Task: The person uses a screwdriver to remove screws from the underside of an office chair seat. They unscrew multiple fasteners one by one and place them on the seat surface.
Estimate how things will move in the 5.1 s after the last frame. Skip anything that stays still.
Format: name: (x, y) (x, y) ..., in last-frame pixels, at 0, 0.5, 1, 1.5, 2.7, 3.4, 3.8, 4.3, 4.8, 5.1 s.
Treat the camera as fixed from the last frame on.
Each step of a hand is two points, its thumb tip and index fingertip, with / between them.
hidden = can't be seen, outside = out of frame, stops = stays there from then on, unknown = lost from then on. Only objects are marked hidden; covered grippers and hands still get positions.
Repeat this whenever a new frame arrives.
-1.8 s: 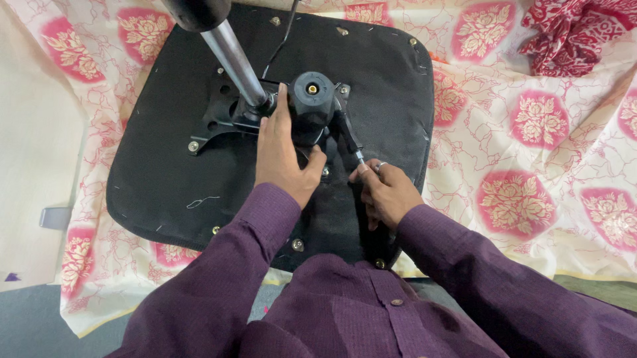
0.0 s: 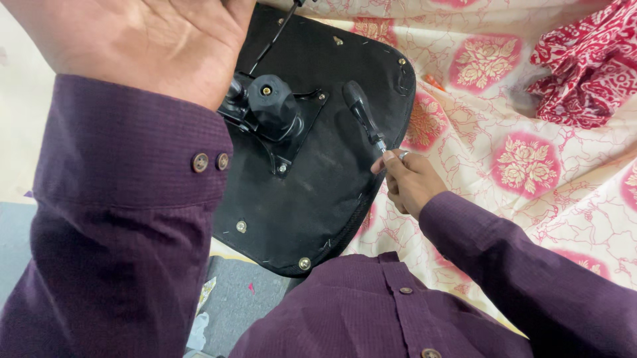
black-handled screwdriver: (374, 134) (380, 115) (476, 18) outside (483, 4) outside outside outside outside outside
left hand: outside outside (388, 84)/(387, 57) (403, 80)/(407, 70) (400, 168)/(402, 76) (398, 171)/(405, 80) (398, 176)/(405, 84) (400, 177)/(407, 85) (398, 178)/(409, 81) (394, 182)/(406, 85)
right hand: (388, 154)/(377, 172) (392, 137)/(375, 135) (444, 41)/(442, 42) (435, 20)/(433, 28) outside outside outside outside outside outside

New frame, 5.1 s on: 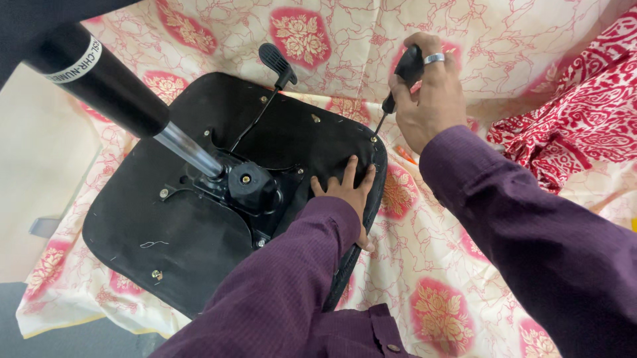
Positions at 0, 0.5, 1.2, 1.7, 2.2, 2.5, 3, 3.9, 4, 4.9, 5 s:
black-handled screwdriver: (393, 97) (399, 98) (394, 92) (385, 93) (386, 85) (383, 87) (387, 91) (403, 94) (398, 93) stops
left hand: (366, 253)/(372, 165) (369, 253)/(371, 165) (380, 235)/(371, 162) (392, 96)/(386, 70) (390, 97)/(389, 66) (381, 100)/(387, 81) (382, 105)/(387, 83) (372, 215)/(371, 140) stops
right hand: (397, 79)/(412, 46) (417, 67)/(432, 29) (399, 63)/(415, 38) (384, 61)/(396, 46) (382, 65)/(385, 43) (381, 66)/(383, 44) (384, 61)/(386, 51) (412, 70)/(424, 38) (405, 62)/(416, 38) (410, 52)/(414, 20) (413, 50)/(414, 21)

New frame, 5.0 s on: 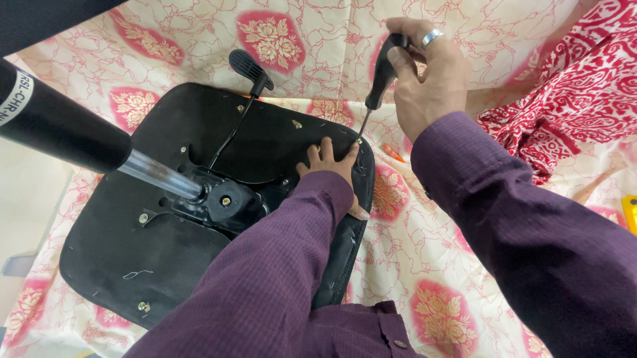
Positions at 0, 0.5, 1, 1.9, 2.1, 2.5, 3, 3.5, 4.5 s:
right hand: (392, 52)/(391, 22) (384, 56)/(386, 30) (369, 60)/(380, 43) (402, 56)/(393, 29) (389, 53)/(393, 35) (394, 50)/(390, 20) (385, 51)/(388, 16) (374, 54)/(375, 32) (386, 53)/(398, 34)

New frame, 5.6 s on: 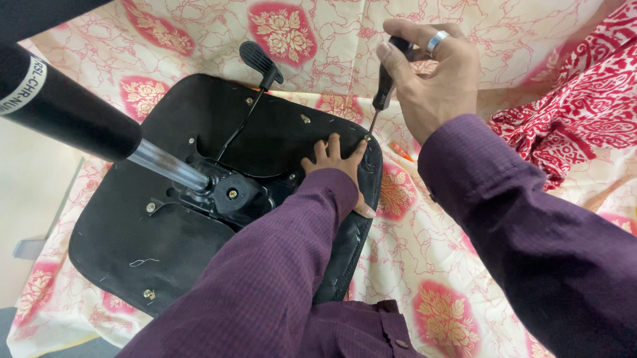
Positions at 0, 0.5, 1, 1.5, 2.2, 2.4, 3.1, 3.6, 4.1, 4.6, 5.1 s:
right hand: (385, 54)/(391, 26) (403, 51)/(406, 20) (412, 49)/(413, 20) (409, 62)/(418, 31) (390, 59)/(399, 35) (397, 59)/(400, 25) (396, 53)/(397, 27) (400, 53)/(401, 28) (414, 48)/(415, 25) (408, 46)/(407, 21) (406, 47)/(406, 24)

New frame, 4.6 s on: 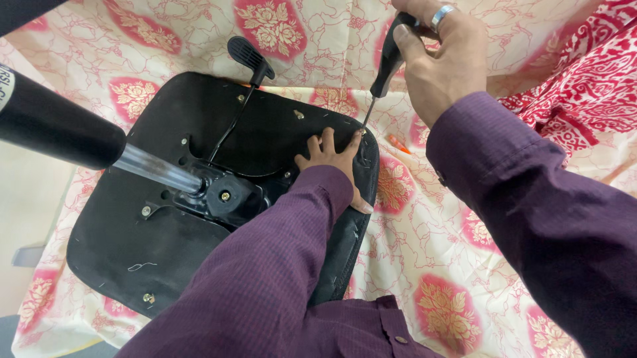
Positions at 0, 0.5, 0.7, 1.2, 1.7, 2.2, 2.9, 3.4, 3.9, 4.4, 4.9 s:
right hand: (396, 30)/(394, 4) (394, 32)/(393, 7) (371, 38)/(382, 18) (385, 32)/(389, 17) (387, 34)/(386, 9) (400, 29)/(398, 2) (401, 26)/(401, 2) (402, 26)/outside (410, 20)/(416, 7) (407, 23)/(409, 8) (391, 28)/(399, 18)

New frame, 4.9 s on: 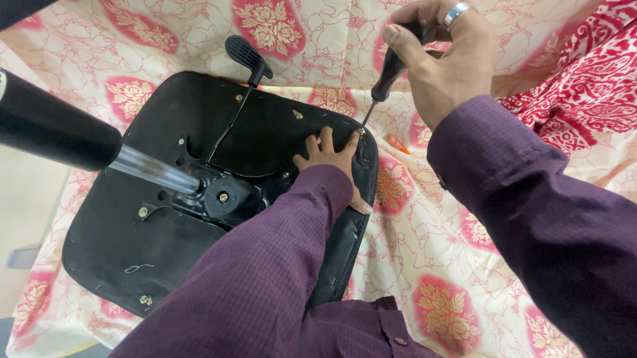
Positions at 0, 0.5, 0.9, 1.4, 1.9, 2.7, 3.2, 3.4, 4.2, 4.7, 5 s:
right hand: (390, 31)/(397, 21) (389, 31)/(392, 9) (382, 38)/(390, 16) (393, 35)/(397, 13) (397, 33)/(401, 12) (390, 35)/(398, 14) (399, 34)/(395, 10) (379, 33)/(387, 17) (385, 25)/outside (385, 36)/(386, 7) (390, 34)/(385, 7)

